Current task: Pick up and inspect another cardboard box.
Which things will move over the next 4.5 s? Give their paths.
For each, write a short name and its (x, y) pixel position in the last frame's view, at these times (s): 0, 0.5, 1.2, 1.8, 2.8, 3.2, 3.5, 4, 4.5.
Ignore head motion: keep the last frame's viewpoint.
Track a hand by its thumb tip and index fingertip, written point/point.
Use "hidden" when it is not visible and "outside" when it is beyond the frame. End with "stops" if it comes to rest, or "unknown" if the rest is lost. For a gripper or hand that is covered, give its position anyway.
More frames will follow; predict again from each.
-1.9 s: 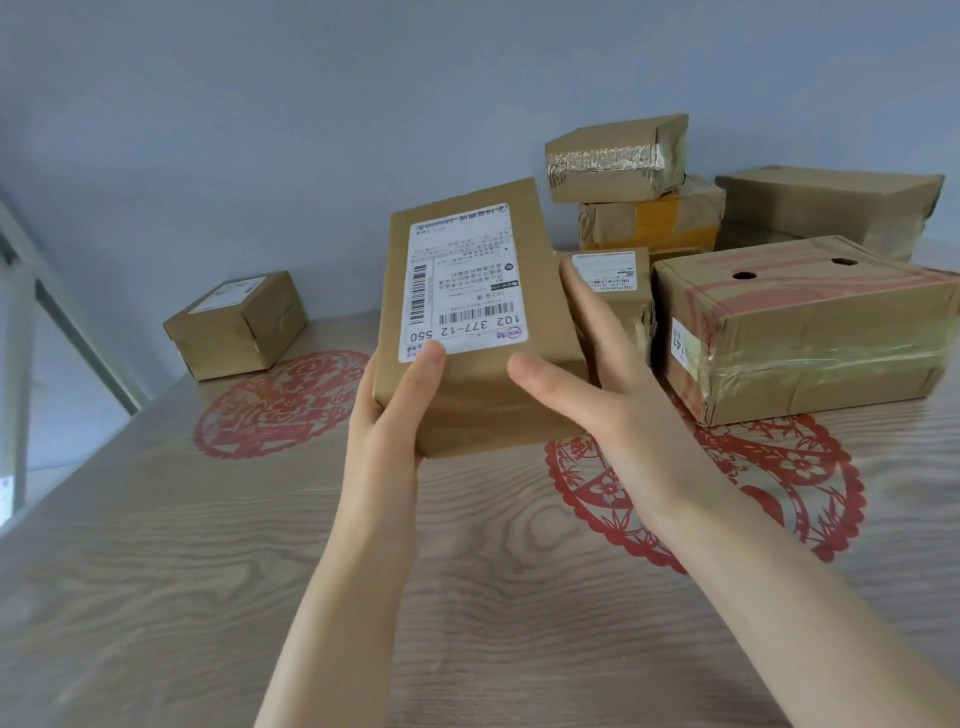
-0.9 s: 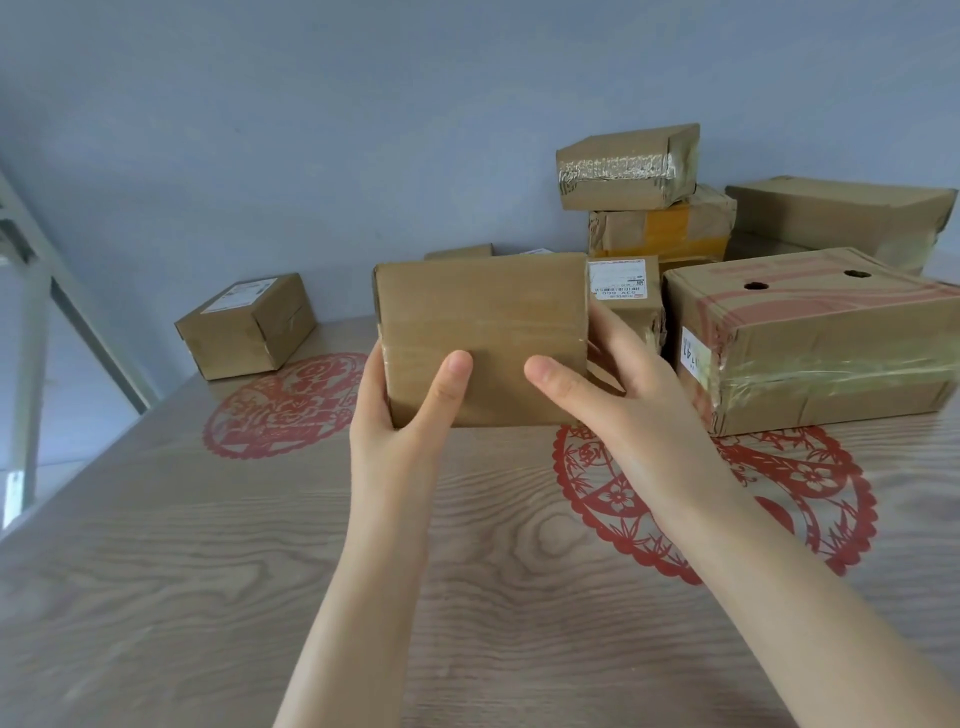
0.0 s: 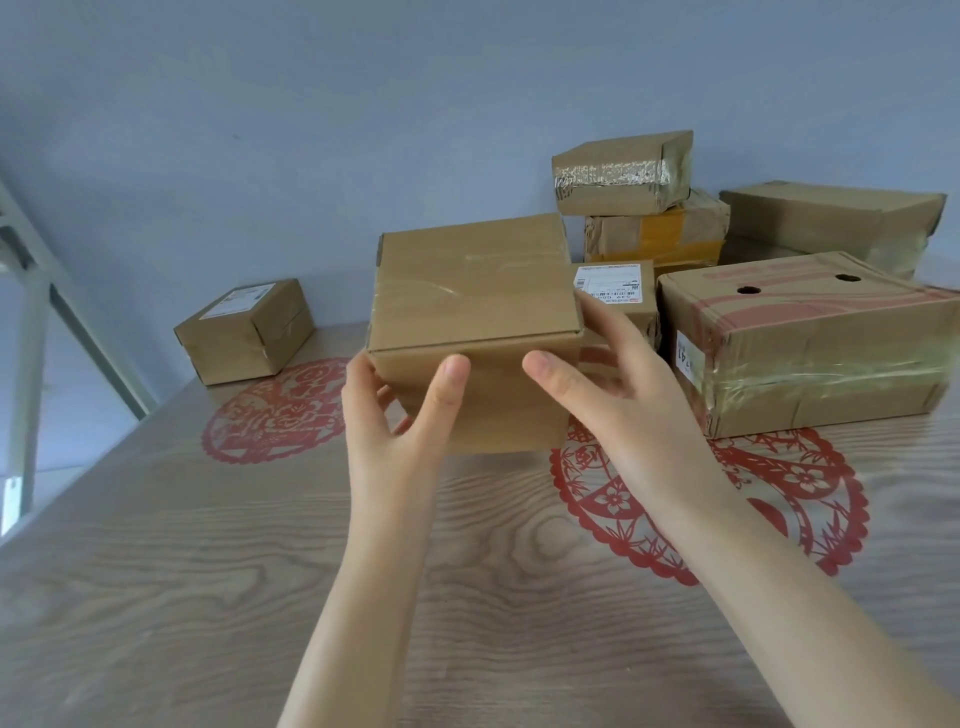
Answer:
brown cardboard box with white shipping label: (475, 330) (489, 365) (512, 349) (524, 313) (494, 328) (478, 333) (453, 315) (488, 347) (497, 390)
left hand: (466, 360)/(419, 341) (485, 352)/(426, 332) (483, 382)/(451, 328) (498, 391)/(473, 337) (483, 355)/(439, 344) (438, 361)/(435, 346) (452, 345)/(402, 319) (446, 338)/(425, 339) (467, 363)/(414, 357)
right hand: (527, 351)/(550, 279) (536, 341)/(569, 285) (555, 341)/(578, 288) (564, 338)/(593, 286) (520, 376)/(580, 265) (531, 363)/(590, 260) (519, 361)/(547, 276) (549, 329)/(555, 284) (554, 352)/(556, 328)

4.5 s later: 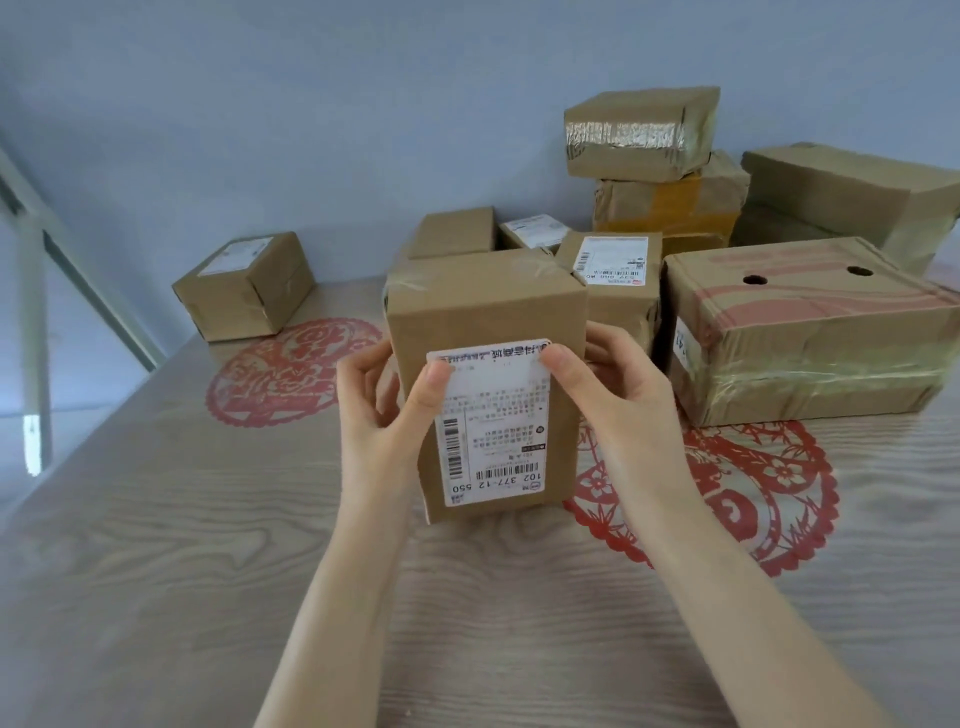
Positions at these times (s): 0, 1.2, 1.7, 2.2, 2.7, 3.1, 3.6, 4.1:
brown cardboard box with white shipping label: (487, 386) (431, 172) (293, 76) (317, 135) (279, 180) (295, 196) (319, 245) (321, 269)
left hand: (459, 363)/(408, 347) (311, 36)/(268, 106) outside/(121, 33) (254, 103)/(238, 98) (220, 182)/(220, 197) (241, 202)/(231, 220) (270, 243)/(244, 238) (265, 272)/(233, 263)
right hand: (546, 354)/(550, 322) (554, 67)/(584, 168) (287, 30)/(403, 103) (282, 51)/(402, 200) (257, 160)/(313, 222) (273, 179)/(321, 232) (310, 241)/(347, 284) (317, 264)/(359, 308)

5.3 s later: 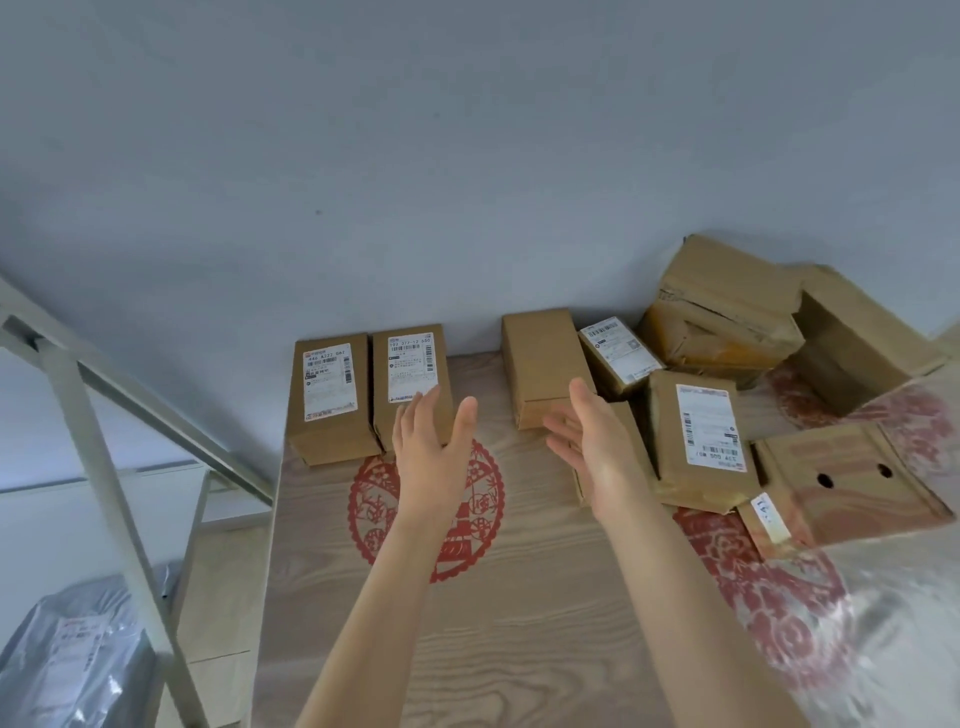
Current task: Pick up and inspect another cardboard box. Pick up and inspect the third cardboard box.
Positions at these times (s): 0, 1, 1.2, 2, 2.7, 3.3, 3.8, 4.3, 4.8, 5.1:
taped cardboard box with white label and torn corner: (699, 440) (684, 440) (680, 446) (669, 449) (682, 436) (712, 445) (780, 467) (789, 508) (729, 540) (729, 552)
left hand: (469, 399)/(437, 380) (693, 404)/(647, 410) (680, 399)/(644, 408) (673, 421)/(657, 419) (710, 429)/(680, 411) (760, 492)/(707, 438) (902, 552)/(828, 519) outside/(867, 528) (831, 586)/(805, 579) (885, 622)/(767, 575)
right hand: (570, 382)/(564, 390) (766, 387)/(740, 399) (761, 385)/(740, 397) (734, 381)/(714, 394) (776, 376)/(757, 374) (840, 456)/(839, 387) outside/(941, 465) outside/(907, 498) (951, 543)/(877, 545) (890, 609)/(843, 555)

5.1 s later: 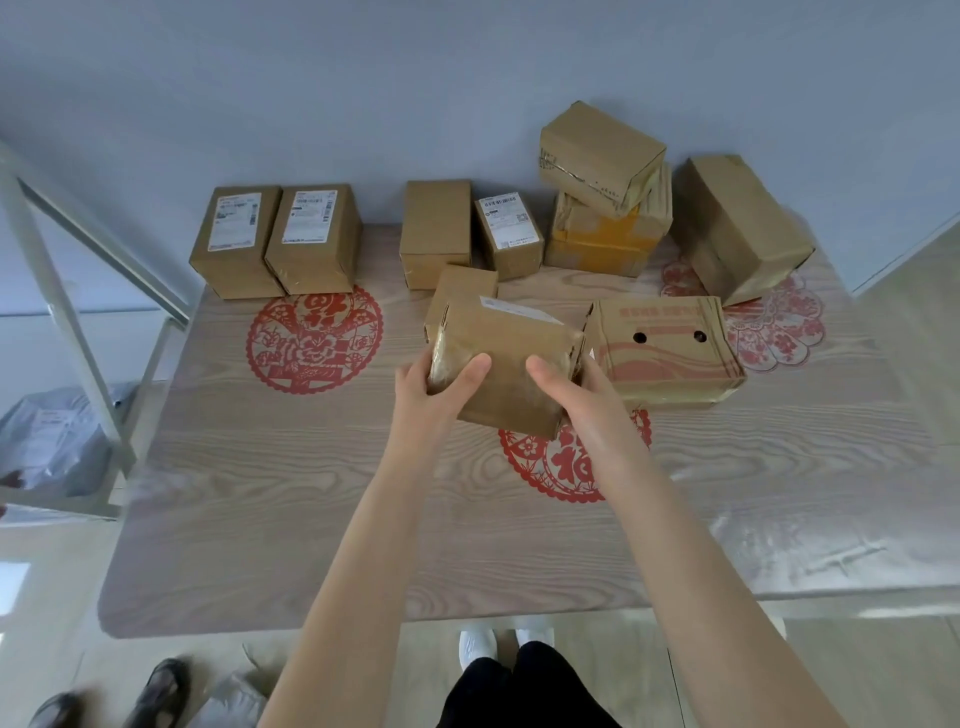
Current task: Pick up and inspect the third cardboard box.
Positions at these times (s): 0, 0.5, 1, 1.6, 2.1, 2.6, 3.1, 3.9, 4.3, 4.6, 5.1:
taped cardboard box with white label and torn corner: (504, 365) (521, 349) (543, 366) (531, 418) (533, 414) (537, 399) (515, 392) (533, 403) (544, 404) (537, 397) (529, 396)
left hand: (505, 356)/(471, 346) (513, 363)/(462, 356) (546, 394)/(484, 348) (518, 427)/(484, 385) (521, 428)/(490, 396) (517, 420)/(498, 374) (495, 395)/(475, 371) (521, 430)/(489, 375) (525, 426)/(498, 379) (519, 426)/(489, 375) (518, 420)/(496, 392)
right hand: (523, 355)/(537, 338) (545, 366)/(554, 339) (562, 384)/(583, 380) (539, 432)/(571, 381) (535, 431)/(563, 387) (549, 415)/(565, 391) (526, 436)/(565, 371) (556, 430)/(568, 373) (559, 432)/(568, 385) (557, 428)/(559, 390) (544, 432)/(559, 379)

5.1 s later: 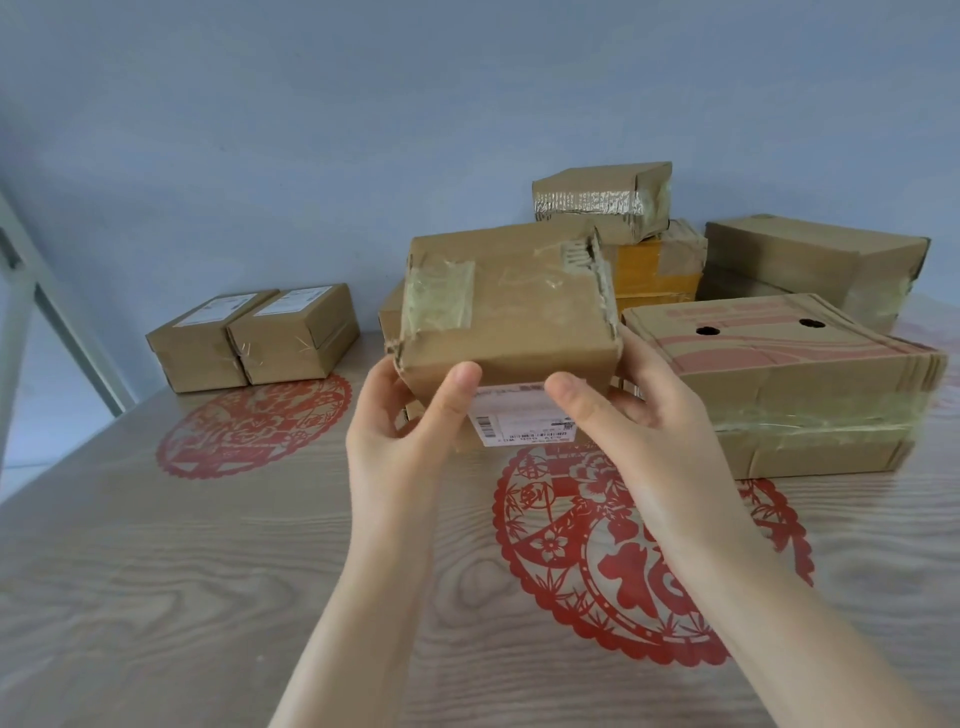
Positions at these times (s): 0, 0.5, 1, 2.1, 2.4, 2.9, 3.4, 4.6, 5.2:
taped cardboard box with white label and torn corner: (507, 327) (512, 374) (513, 382) (521, 369) (533, 360) (528, 363) (507, 366) (506, 361) (520, 347)
left hand: (488, 371)/(454, 354) (497, 377)/(438, 338) (495, 378)/(434, 343) (521, 403)/(424, 343) (516, 419)/(463, 351) (520, 416)/(434, 336) (504, 394)/(463, 349) (500, 393)/(462, 345) (516, 371)/(462, 338)
right hand: (539, 373)/(564, 312) (564, 380)/(588, 318) (554, 382)/(589, 313) (541, 402)/(589, 294) (547, 397)/(586, 301) (544, 405)/(597, 291) (535, 414)/(582, 290) (566, 387)/(548, 323) (575, 366)/(575, 298)

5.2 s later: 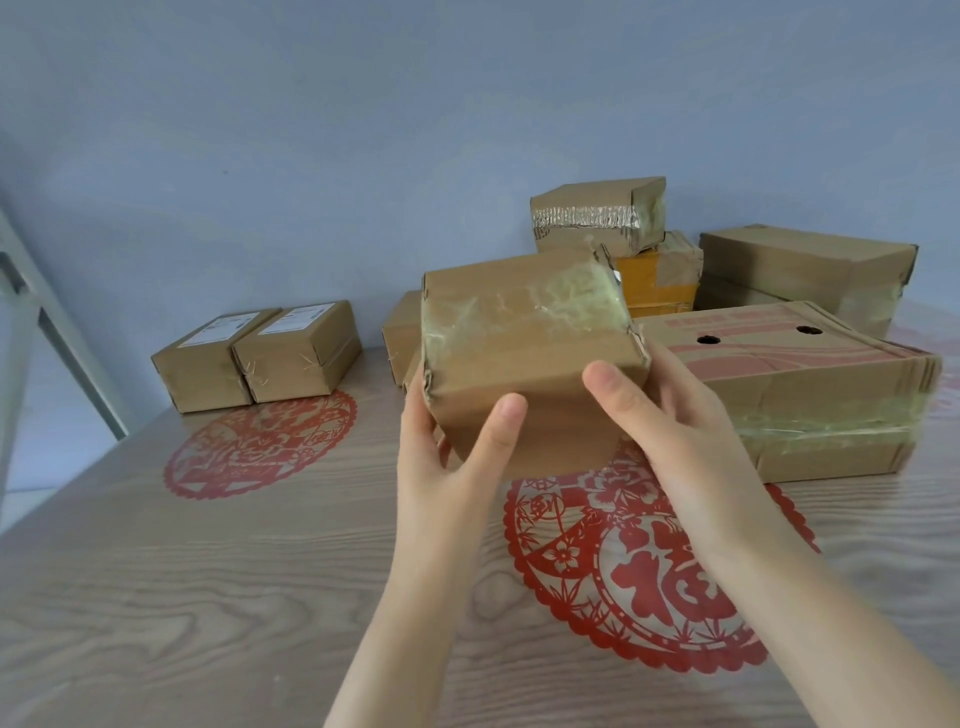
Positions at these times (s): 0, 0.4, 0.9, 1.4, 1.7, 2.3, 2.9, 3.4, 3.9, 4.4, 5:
taped cardboard box with white label and torn corner: (531, 360) (516, 392) (526, 392) (536, 372) (523, 367) (541, 358) (538, 364) (522, 365) (504, 385) (514, 345) (517, 335)
left hand: (530, 383)/(473, 352) (519, 404)/(451, 359) (510, 413)/(454, 360) (509, 403)/(429, 336) (491, 404)/(448, 365) (527, 421)/(483, 357) (525, 408)/(493, 370) (490, 403)/(481, 371) (510, 412)/(473, 361) (516, 411)/(477, 346) (492, 398)/(470, 340)
right hand: (588, 378)/(581, 311) (581, 389)/(587, 311) (581, 378)/(603, 297) (603, 383)/(619, 297) (581, 389)/(606, 305) (586, 378)/(614, 299) (567, 405)/(627, 287) (557, 404)/(591, 305) (522, 436)/(579, 363) (546, 422)/(567, 380) (532, 404)/(565, 327)

